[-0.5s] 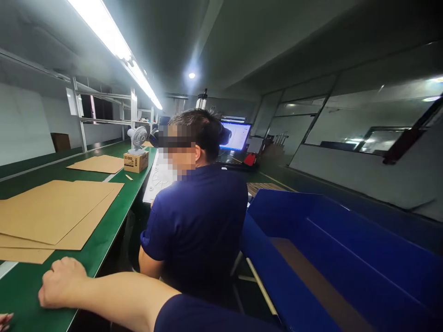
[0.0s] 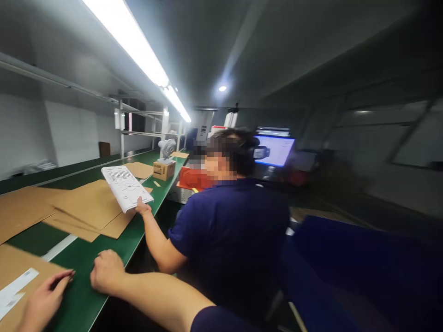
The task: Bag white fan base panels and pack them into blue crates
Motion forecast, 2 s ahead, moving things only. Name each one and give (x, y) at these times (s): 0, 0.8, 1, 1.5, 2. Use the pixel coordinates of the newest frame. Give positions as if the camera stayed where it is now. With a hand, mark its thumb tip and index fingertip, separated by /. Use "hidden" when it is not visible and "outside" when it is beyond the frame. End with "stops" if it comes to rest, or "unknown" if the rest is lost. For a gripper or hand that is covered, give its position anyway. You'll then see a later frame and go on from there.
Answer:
white fan base panel: (127, 187) (97, 203) (96, 205) (94, 222) (107, 232)
left hand: (70, 274)/(71, 276) (72, 275)/(75, 275) (72, 274)/(76, 274) (75, 270)/(74, 267) (95, 261)/(90, 263)
right hand: (93, 276)/(96, 269) (117, 211)/(113, 213) (114, 207)/(114, 209) (116, 228)/(117, 226) (123, 248)/(124, 246)

